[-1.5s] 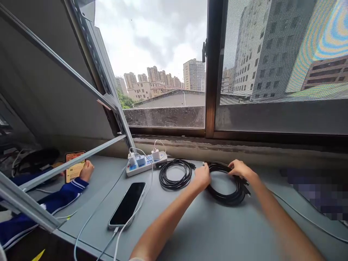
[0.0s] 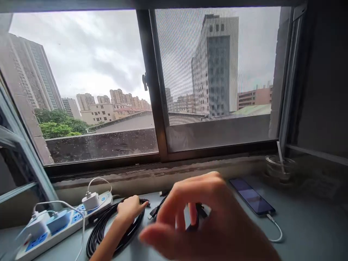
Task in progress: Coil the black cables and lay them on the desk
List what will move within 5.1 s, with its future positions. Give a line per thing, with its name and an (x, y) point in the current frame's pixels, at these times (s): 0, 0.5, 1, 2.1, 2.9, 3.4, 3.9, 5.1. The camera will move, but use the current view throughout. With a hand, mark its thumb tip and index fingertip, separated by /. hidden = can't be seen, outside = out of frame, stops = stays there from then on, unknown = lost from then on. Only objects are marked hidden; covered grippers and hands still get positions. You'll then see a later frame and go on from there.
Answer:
black cable: hidden (113, 224) (106, 202) (128, 180) (154, 166) (184, 210) (205, 222) (198, 212)
right hand: (149, 226)/(157, 232) (232, 235)/(242, 232) (160, 195)/(170, 202) (195, 150)/(195, 171) unknown

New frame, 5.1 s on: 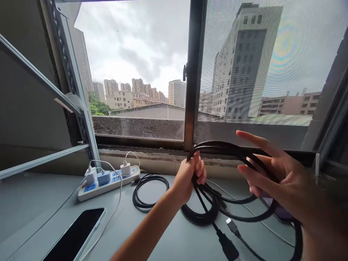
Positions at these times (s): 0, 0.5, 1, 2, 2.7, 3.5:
black cable: (237, 185) (232, 197) (246, 165) (199, 157) (202, 162) (202, 194)
left hand: (205, 149)/(200, 171) (241, 208)/(243, 227) unknown
right hand: (234, 168)/(233, 136) (232, 189)/(214, 169) (244, 169)/(244, 156) (210, 149)/(212, 149) (224, 165)/(214, 136) (206, 181)/(208, 182)

